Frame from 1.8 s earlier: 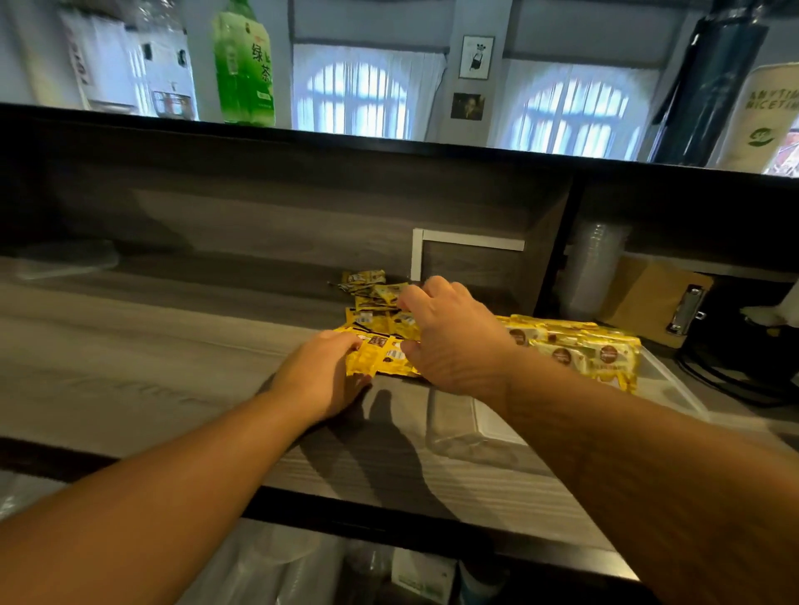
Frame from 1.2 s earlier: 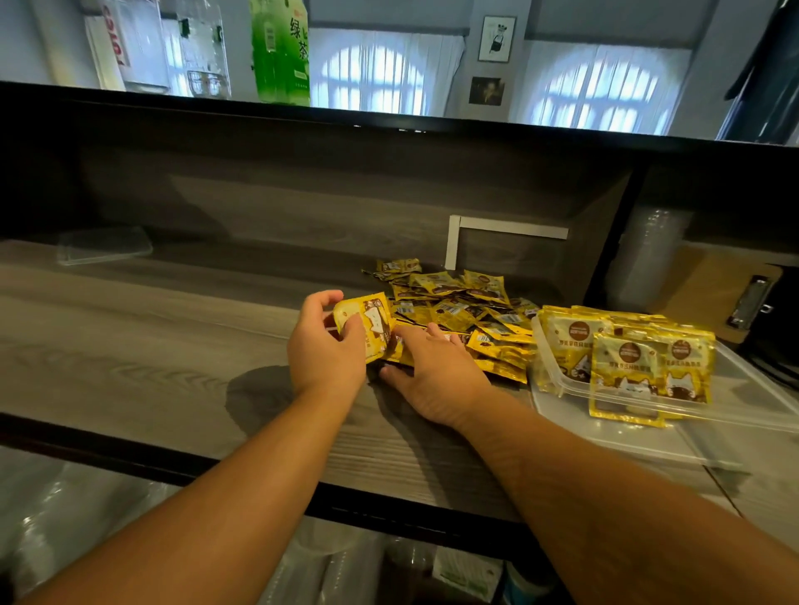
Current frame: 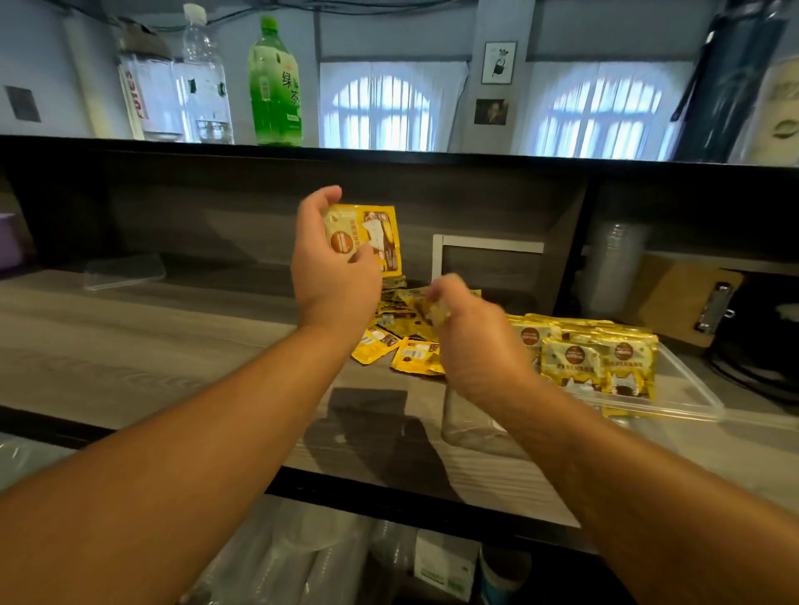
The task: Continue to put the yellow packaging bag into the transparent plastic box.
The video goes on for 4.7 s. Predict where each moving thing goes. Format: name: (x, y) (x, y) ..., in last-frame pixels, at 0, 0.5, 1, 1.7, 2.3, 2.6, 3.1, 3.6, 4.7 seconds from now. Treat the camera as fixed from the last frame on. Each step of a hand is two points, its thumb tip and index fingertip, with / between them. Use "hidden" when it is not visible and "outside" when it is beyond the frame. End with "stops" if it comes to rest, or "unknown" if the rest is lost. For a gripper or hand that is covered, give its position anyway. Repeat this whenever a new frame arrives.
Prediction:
yellow cat-print packet: (365, 240) (556, 321) (558, 367) (552, 362) (545, 375) (541, 357) stops
yellow cat-print packet: (437, 312) (649, 312) (640, 363) (599, 363) (604, 363) stops
yellow cat-print packet: (375, 346) (375, 346) (375, 346) (375, 346) (375, 346) (351, 341) (377, 350) (323, 339) (496, 289)
yellow cat-print packet: hidden hidden hidden hidden hidden hidden (397, 353) (377, 347) (582, 288)
left hand: (363, 252)/(341, 191) (547, 325)/(554, 284) (546, 373)/(560, 318) (550, 373)/(561, 308) (562, 342)/(565, 285) (418, 349)/(417, 317) (373, 353)/(372, 350) (279, 305)/(288, 311) (488, 283)/(488, 258)
right hand: (445, 333)/(426, 294) (675, 292)/(667, 278) (635, 371)/(636, 341) (589, 387)/(585, 320) (574, 368)/(571, 294) (513, 332)/(510, 269) (408, 360)/(402, 326) (378, 383)/(365, 359) (599, 272)/(618, 254)

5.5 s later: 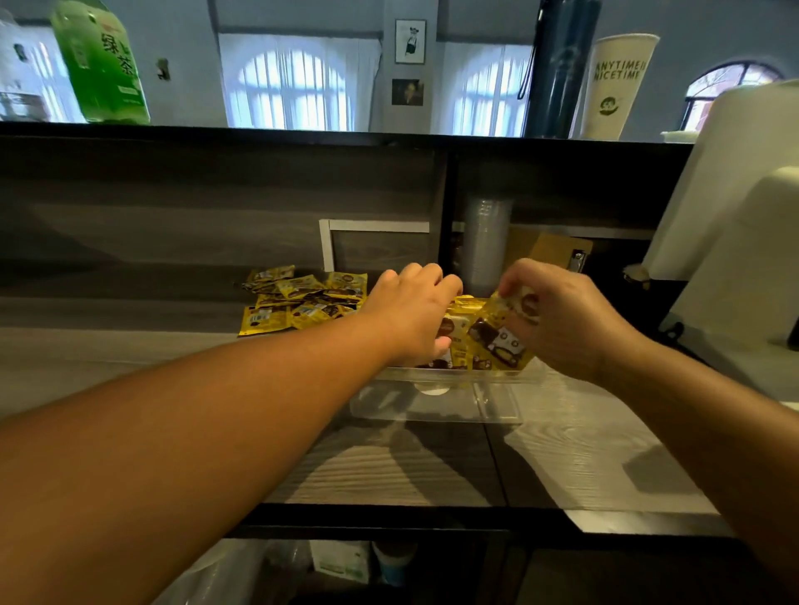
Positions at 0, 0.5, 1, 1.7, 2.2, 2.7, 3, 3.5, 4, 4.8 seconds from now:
yellow cat-print packet: (448, 339) (439, 337) (429, 342) (428, 336) (426, 332) (426, 332) (426, 332) (426, 332) hidden hidden
yellow cat-print packet: (502, 331) (475, 343) (471, 343) (475, 341) (478, 339) (478, 339) (478, 339) (478, 339) (478, 339) hidden
yellow cat-print packet: (265, 321) (265, 321) (265, 321) (275, 339) (247, 331) (201, 319) (215, 300) (378, 290) (417, 344) (404, 348)
yellow cat-print packet: hidden hidden hidden hidden hidden (261, 318) (283, 284) (432, 244) (475, 288) (439, 337)
left hand: (451, 344)/(459, 285) (435, 361)/(452, 294) (441, 324)/(434, 266) (270, 349)/(260, 341) (193, 336)/(225, 302) (169, 314)/(180, 287) (184, 286)/(203, 263) (356, 257)/(364, 229) (415, 324)/(424, 310) (405, 360)/(416, 288)
right hand: (506, 319)/(494, 286) (469, 340)/(467, 294) (457, 346)/(449, 284) (314, 339)/(297, 305) (301, 343)/(301, 336) (292, 315)/(277, 302) (320, 262)/(309, 247) (458, 246)/(457, 183) (495, 274)/(482, 244) (445, 334)/(421, 291)

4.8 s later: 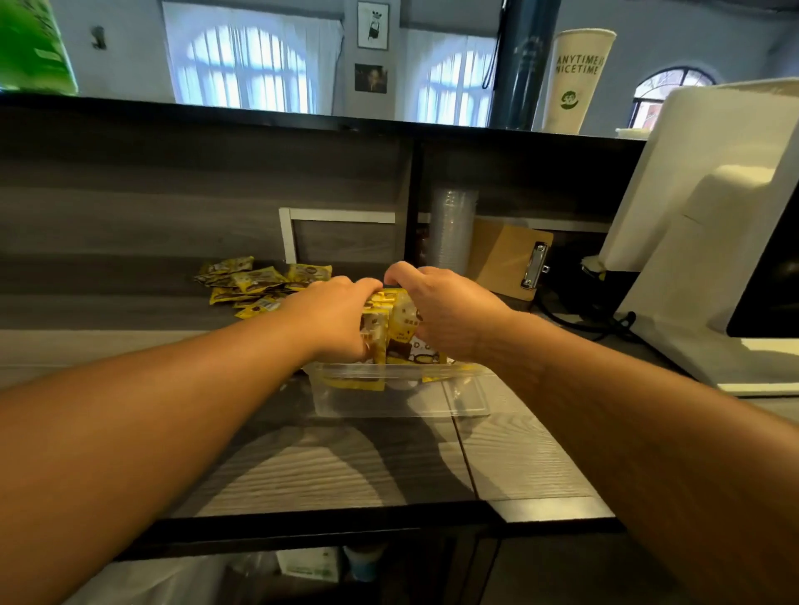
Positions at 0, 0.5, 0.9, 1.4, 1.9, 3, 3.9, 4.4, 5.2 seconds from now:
yellow cat-print packet: (371, 343) (362, 343) (349, 344) hidden hidden hidden hidden hidden hidden
yellow cat-print packet: (407, 331) (394, 336) (407, 356) hidden hidden hidden hidden hidden hidden
yellow cat-print packet: (300, 352) (300, 352) (300, 352) (258, 362) (139, 366) (210, 286) (403, 336) (400, 336) (375, 336)
yellow cat-print packet: hidden hidden hidden (257, 329) (233, 325) (323, 258) (456, 325) (434, 336) (428, 337)
yellow cat-print packet: hidden hidden hidden hidden hidden (252, 357) hidden hidden (297, 353)
left hand: (372, 355)/(383, 280) (369, 354)/(382, 275) (289, 333)/(296, 301) (241, 382)/(237, 374) (80, 339)/(103, 342) (198, 265)/(202, 262) (393, 364)/(411, 280) (394, 355)/(414, 279) (299, 357)/(286, 347)
right hand: (413, 328)/(388, 284) (396, 352)/(383, 281) (331, 318)/(327, 268) (273, 330)/(267, 303) (250, 346)/(252, 330) (357, 240)/(349, 214) (450, 327)/(451, 283) (426, 343)/(424, 285) (337, 316)/(335, 272)

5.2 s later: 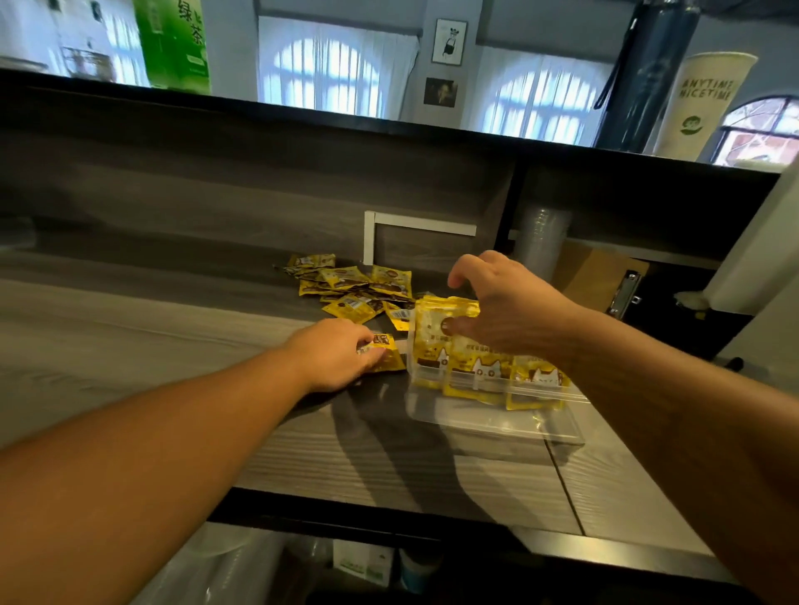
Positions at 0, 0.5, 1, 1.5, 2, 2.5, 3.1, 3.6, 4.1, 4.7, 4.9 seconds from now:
yellow cat-print packet: (382, 353) (301, 311) (277, 328) (273, 332) (273, 331) (275, 278) (470, 308) (465, 377) stops
yellow cat-print packet: hidden hidden hidden hidden (332, 338) (337, 321) (571, 290) (572, 324) (577, 312) (566, 325) (556, 361)
left hand: (390, 358)/(372, 346) (285, 299)/(293, 336) (240, 313)/(253, 312) (240, 314)/(252, 316) (242, 314)/(262, 317) (240, 262)/(261, 260) (479, 283)/(489, 279) (514, 337)/(539, 293) (573, 339)/(572, 301) (527, 341)/(541, 299) (486, 371)/(511, 290)
right hand: (440, 323)/(440, 280) (355, 340)/(351, 328) (364, 353)/(369, 334) (350, 345)/(356, 328) (346, 367)/(341, 350) (371, 299)/(365, 297) (579, 277)/(590, 258) (546, 335)/(560, 275) (556, 307)/(566, 284) (556, 319)/(564, 298) (546, 354)/(539, 334)

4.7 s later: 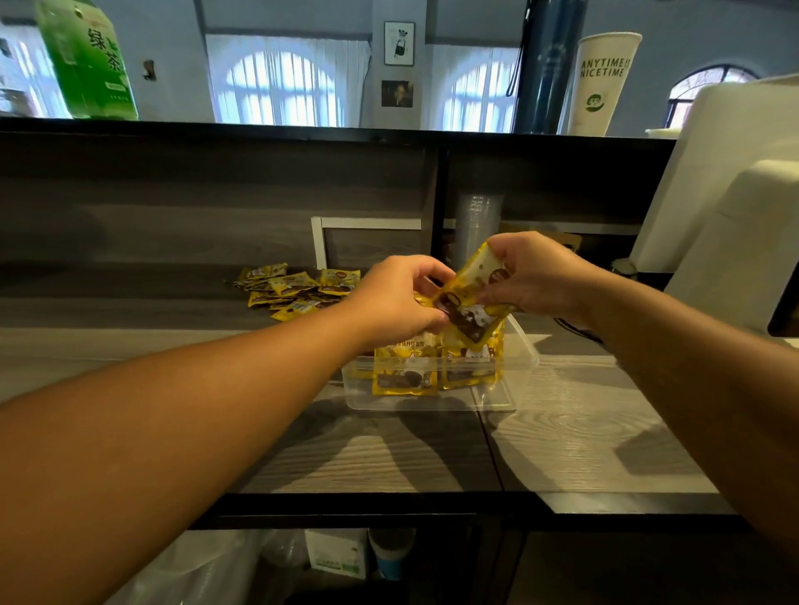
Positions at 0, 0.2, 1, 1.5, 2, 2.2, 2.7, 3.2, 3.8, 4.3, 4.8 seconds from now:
yellow cat-print packet: (474, 299) (477, 335) (461, 362) hidden hidden hidden hidden hidden hidden hidden hidden
yellow cat-print packet: hidden hidden hidden (283, 312) (255, 335) (236, 352) (232, 348) (212, 293) (194, 283) (191, 290) (190, 274)
yellow cat-print packet: hidden hidden hidden hidden hidden hidden (274, 292) (268, 273) (272, 282) (247, 281) (232, 265)
left hand: (447, 319)/(457, 279) (421, 354)/(438, 275) (323, 305)/(325, 285) (304, 346)/(310, 319) (255, 346)/(239, 323) (211, 323)/(210, 296) (237, 341)/(223, 303) (193, 288)/(195, 293) (193, 283)/(202, 292) (207, 307)/(198, 305) (217, 291)/(238, 265)
right hand: (472, 296)/(474, 275) (472, 330)/(464, 312) (382, 312)/(382, 279) (284, 331)/(275, 294) (268, 323)/(272, 295) (268, 323)/(272, 288) (282, 315)/(290, 290) (282, 305)/(273, 251) (287, 287)/(287, 270) (244, 295)/(242, 279) (232, 271)/(217, 257)

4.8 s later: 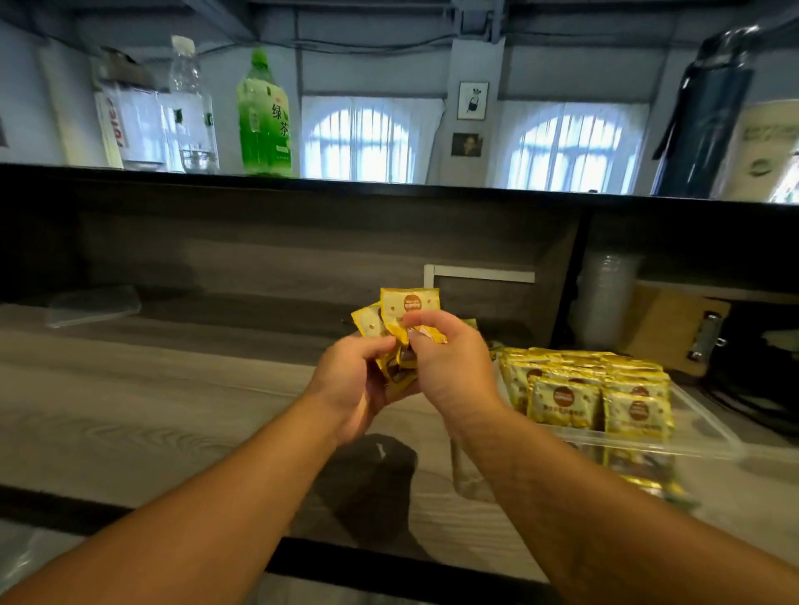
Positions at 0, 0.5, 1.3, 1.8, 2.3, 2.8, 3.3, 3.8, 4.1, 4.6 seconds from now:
yellow cat-print packet: (372, 324) (511, 331) (553, 395) (535, 435) (532, 436) (543, 409) hidden hidden hidden hidden
yellow cat-print packet: (411, 318) (571, 337) (615, 379) (593, 427) (585, 430) (583, 412) (600, 418) (594, 412) (592, 421) (592, 410)
left hand: (396, 342)/(415, 319) (551, 354)/(549, 332) (532, 390)/(531, 383) (558, 434)/(573, 332) (557, 454)/(576, 336) (550, 426)/(573, 338) (609, 433)/(585, 434) (577, 457)/(576, 427) (591, 405)/(580, 341) (560, 416)/(542, 354)
right hand: (409, 324)/(399, 310) (570, 348)/(619, 269) (639, 374)/(623, 332) (589, 410)/(590, 380) (601, 440)/(569, 342) (588, 429)/(575, 348) (597, 378)/(598, 424) (601, 423)/(584, 431) (596, 394)/(595, 328) (579, 420)/(573, 353)

